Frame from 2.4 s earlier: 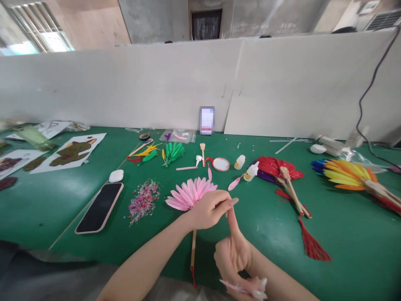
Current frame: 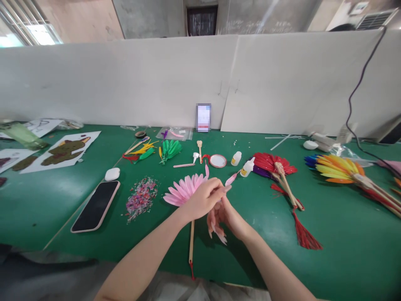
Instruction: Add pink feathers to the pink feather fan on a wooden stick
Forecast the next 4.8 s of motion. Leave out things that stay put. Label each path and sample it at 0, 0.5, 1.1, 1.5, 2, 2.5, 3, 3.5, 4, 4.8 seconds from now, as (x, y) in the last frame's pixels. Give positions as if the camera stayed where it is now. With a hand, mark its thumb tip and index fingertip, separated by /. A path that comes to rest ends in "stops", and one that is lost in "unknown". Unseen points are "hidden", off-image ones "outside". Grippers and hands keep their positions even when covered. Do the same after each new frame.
small pink feather: (221, 236) (222, 231) (225, 226) (224, 219) (221, 218) (218, 223) (218, 227) (206, 197) stops
left hand: (226, 188)/(219, 197) (228, 199)/(216, 204) (231, 201)/(220, 208) (219, 187)/(212, 202) (148, 186)/(143, 194) (204, 189)/(208, 185) (205, 198)/(206, 199) (197, 190)/(200, 190) (196, 190)/(200, 190) (196, 187)/(199, 192)
right hand: (221, 191)/(212, 224) (216, 198)/(214, 221) (222, 199)/(221, 218) (227, 198)/(225, 209) (212, 202)/(206, 193) (207, 207)/(210, 179) (204, 205)/(205, 185) (208, 198)/(211, 212) (204, 202)/(213, 214) (207, 200)/(210, 210)

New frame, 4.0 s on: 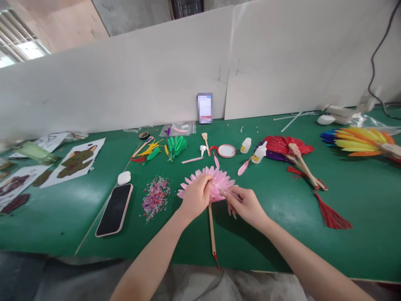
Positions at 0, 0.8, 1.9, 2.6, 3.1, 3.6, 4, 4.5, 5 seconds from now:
small pink feather: (224, 191) (222, 189) (222, 191) (221, 190) (224, 188) (229, 183) (223, 191) (228, 193) (222, 192)
left hand: (209, 183)/(214, 183) (209, 180)/(213, 185) (206, 181)/(211, 184) (204, 180)/(208, 184) (203, 175)/(204, 179) (153, 186)/(152, 193) (204, 189)/(206, 179) (222, 191)/(222, 189) (213, 186)/(217, 186)
right hand: (220, 194)/(231, 206) (222, 192)/(227, 202) (223, 193)/(232, 205) (223, 192)/(230, 204) (226, 190)/(232, 202) (232, 183)/(233, 196) (227, 188)/(230, 203) (229, 192)/(239, 206) (225, 192)/(231, 207)

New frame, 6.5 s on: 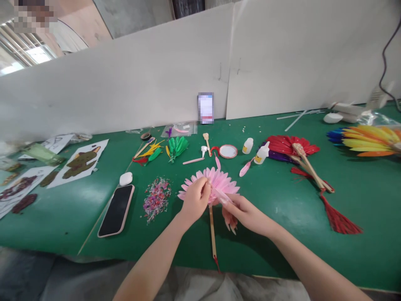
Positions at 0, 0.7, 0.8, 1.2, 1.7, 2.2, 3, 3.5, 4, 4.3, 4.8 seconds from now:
right hand: (218, 202)/(217, 210) (223, 194)/(220, 208) (223, 195)/(221, 209) (221, 197)/(225, 211) (219, 199)/(225, 211) (223, 198)/(227, 211) (223, 193)/(222, 210) stops

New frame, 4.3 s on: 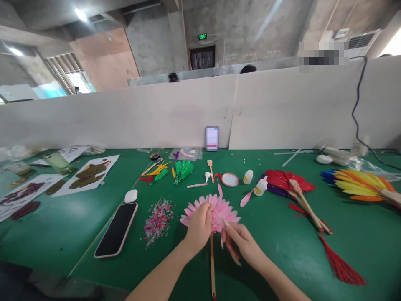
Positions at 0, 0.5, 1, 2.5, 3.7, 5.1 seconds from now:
small pink feather: (219, 217) (219, 216) (220, 215) (222, 218) (219, 222) (228, 207)
left hand: (209, 209)/(213, 215) (209, 208)/(213, 212) (212, 205)/(214, 210) (216, 206)/(212, 217) (212, 214)/(208, 226) (173, 190)/(173, 198)
right hand: (224, 221)/(224, 242) (225, 220)/(224, 240) (226, 220)/(225, 239) (227, 222)/(225, 241) (221, 227)/(222, 246) (227, 206)/(226, 208)

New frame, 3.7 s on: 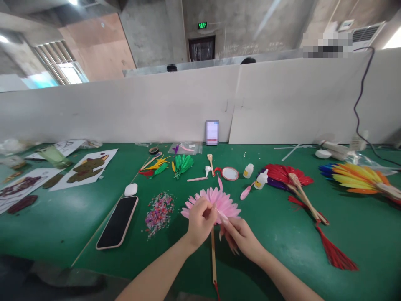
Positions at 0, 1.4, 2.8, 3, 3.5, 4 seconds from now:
small pink feather: (221, 214) (229, 200) (215, 194) stops
left hand: (213, 206)/(210, 218) (173, 183)/(173, 191) (177, 183)/(178, 188) (177, 183)/(178, 187) (179, 183)/(179, 188) (213, 204)/(210, 188)
right hand: (222, 219)/(222, 237) (228, 199)/(227, 200) (216, 199)/(213, 192) (218, 197)/(214, 186) (221, 190)/(219, 187) (221, 191)/(219, 188)

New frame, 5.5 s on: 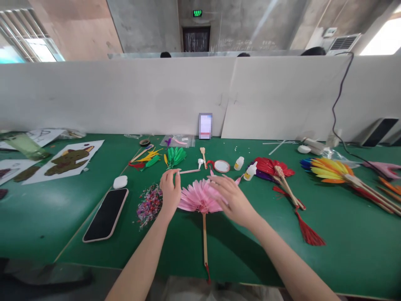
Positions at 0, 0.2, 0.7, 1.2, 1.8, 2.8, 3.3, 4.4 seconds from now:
small pink feather: (212, 174) (212, 174) (212, 174) (212, 174) (212, 170) (196, 162) (187, 165) (203, 172)
left hand: (178, 175)/(180, 171) (170, 173)/(174, 171) (179, 173)/(176, 169) (205, 171)/(213, 169) (213, 170)/(216, 172) (193, 156)/(194, 157) (182, 157)/(183, 160) (211, 176)/(204, 183)
right hand: (216, 195)/(208, 184) (205, 214)/(199, 192) (221, 193)/(215, 184) (245, 175)/(242, 170) (243, 175)/(240, 172) (200, 170)/(199, 165) (197, 160)/(198, 160) (205, 190)/(203, 190)

